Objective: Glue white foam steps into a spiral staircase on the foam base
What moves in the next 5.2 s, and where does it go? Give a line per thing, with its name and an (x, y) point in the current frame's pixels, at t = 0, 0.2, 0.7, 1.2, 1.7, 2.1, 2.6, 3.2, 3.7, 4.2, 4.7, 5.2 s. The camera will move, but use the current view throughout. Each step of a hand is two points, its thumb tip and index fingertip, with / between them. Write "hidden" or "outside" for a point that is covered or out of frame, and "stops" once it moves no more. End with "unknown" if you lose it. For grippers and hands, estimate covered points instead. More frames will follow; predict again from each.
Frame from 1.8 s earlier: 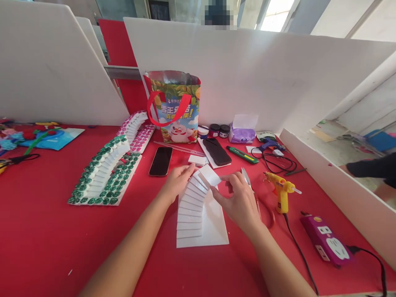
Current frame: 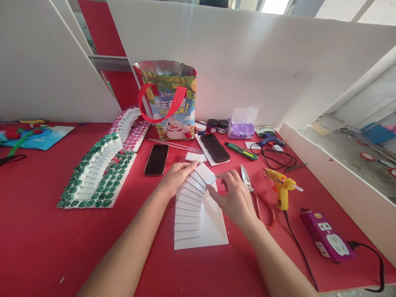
left hand: (201, 160)/(202, 168) (201, 161)/(201, 170) (202, 162)/(202, 168) (198, 159)/(200, 170) (201, 166)/(197, 177) (202, 168)/(198, 176) (201, 167)/(199, 175) (200, 166)/(197, 176) (203, 170)/(197, 176) (199, 164)/(197, 174) (200, 166)/(197, 175) (204, 172)/(201, 179)
right hand: (211, 183)/(215, 179) (210, 183)/(215, 179) (209, 184)/(214, 179) (212, 181)/(216, 191) (205, 184)/(215, 192) stops

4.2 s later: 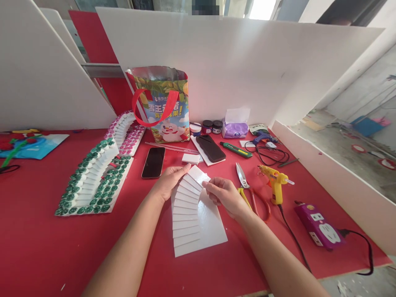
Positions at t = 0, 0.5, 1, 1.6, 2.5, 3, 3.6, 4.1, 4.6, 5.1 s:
left hand: (194, 164)/(194, 174) (196, 166)/(193, 175) (199, 171)/(197, 178) (201, 177)/(200, 179) (175, 172)/(175, 176) (201, 176)/(196, 177) (202, 177)/(197, 176) (194, 171)/(190, 171) (199, 222)/(174, 192) (186, 218)/(169, 185)
right hand: (202, 181)/(211, 191) (201, 181)/(211, 191) (200, 181)/(209, 191) (200, 182)/(209, 191) (216, 172)/(213, 185) (206, 179)/(210, 192) (202, 181)/(210, 193) (209, 175)/(212, 190) (215, 181)/(209, 173) (218, 172)/(215, 175)

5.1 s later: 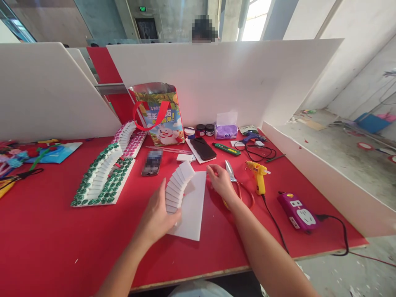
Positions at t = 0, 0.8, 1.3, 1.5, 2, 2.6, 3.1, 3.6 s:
small white foam step: (187, 171) (191, 169) (192, 199) (196, 208) stops
black smartphone in dark case: (202, 148) (202, 148) (202, 148) (202, 148) (198, 143) (206, 139) (204, 150) (204, 150)
flat white foam sheet: (197, 153) (197, 153) (197, 153) (197, 153) (194, 148) (202, 141) (201, 154) (201, 154)
left hand: (177, 206)/(164, 179) (172, 197)/(179, 166) (170, 194)/(178, 166) (161, 187)/(162, 166) (158, 185)/(160, 172) (159, 184)/(161, 172) (158, 183)/(161, 172) (145, 160)/(148, 155)
right hand: (206, 166)/(204, 170) (204, 166)/(203, 174) (207, 185)/(205, 183) (209, 186)/(208, 190) (194, 160)/(203, 146) (206, 155)/(210, 149) (179, 126)/(191, 118) (180, 118)/(182, 122)

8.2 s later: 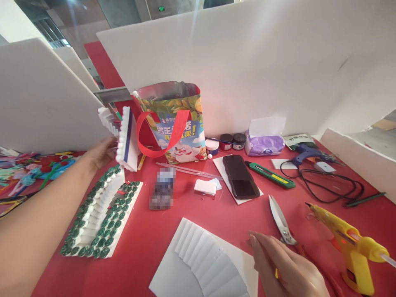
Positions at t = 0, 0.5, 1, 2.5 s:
right hand: (257, 244)/(250, 241) (256, 245)/(250, 244) (256, 245)/(249, 245) (259, 246)/(251, 255)

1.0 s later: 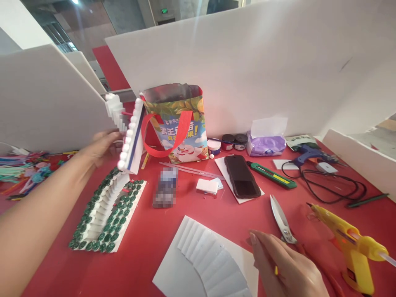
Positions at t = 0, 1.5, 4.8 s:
left hand: (128, 128)/(128, 129) (115, 136)/(107, 112) unknown
right hand: (256, 242)/(250, 242) (259, 242)/(251, 252) unknown

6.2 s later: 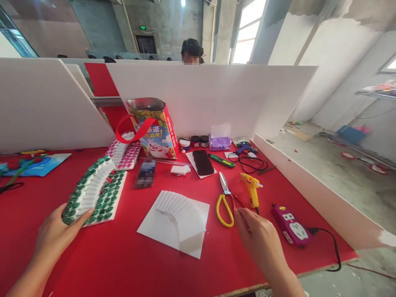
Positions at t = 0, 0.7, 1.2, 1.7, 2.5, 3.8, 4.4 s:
white foam staircase on base: (175, 222) (175, 222) (175, 222) (181, 221) (180, 218) (180, 213) (181, 213)
thin red stick: (237, 203) (234, 208) (233, 194) hidden hidden hidden hidden
right hand: (236, 211)/(234, 216) (236, 224)/(233, 215) (236, 196)/(234, 199) unknown

